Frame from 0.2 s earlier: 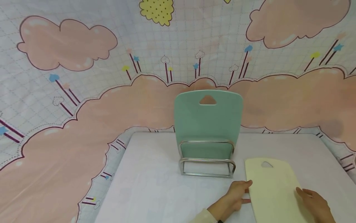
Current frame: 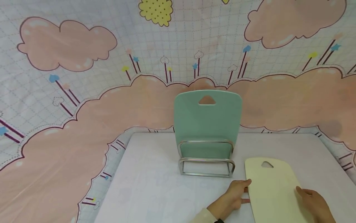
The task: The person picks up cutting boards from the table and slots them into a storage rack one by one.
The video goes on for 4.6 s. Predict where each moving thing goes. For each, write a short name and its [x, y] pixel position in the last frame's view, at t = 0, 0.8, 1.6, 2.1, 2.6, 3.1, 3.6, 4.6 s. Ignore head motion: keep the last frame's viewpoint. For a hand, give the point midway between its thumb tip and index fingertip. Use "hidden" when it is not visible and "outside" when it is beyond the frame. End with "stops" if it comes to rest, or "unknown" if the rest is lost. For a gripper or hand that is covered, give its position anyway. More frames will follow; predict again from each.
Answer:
cream cutting board: [275, 195] [279, 191] [280, 185] [279, 181] [280, 176] [281, 169] [282, 163] [273, 147]
left hand: [248, 182] [252, 176] [255, 166] [254, 160] [256, 157] [256, 152] [252, 149] [241, 142]

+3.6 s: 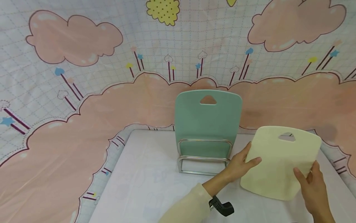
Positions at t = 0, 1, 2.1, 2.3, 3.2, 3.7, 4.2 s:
cream cutting board: [279, 163] [272, 147] [262, 148] [261, 148] [252, 146] [248, 145] [243, 144]
left hand: [251, 149] [240, 142] [232, 142] [230, 143] [222, 141] [217, 141] [212, 140]
right hand: [294, 162] [290, 151] [279, 150] [278, 151] [272, 151] [266, 150] [261, 150]

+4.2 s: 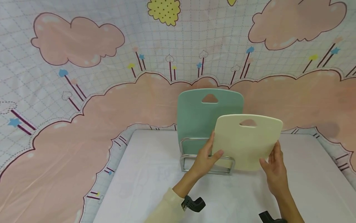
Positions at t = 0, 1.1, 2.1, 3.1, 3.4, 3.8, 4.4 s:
cream cutting board: [245, 142] [233, 142] [221, 142] [211, 146] [210, 146] [211, 148] hidden
left hand: [214, 139] [203, 139] [193, 140] [184, 141] stops
right hand: [263, 149] [252, 148] [242, 147] [230, 148] stops

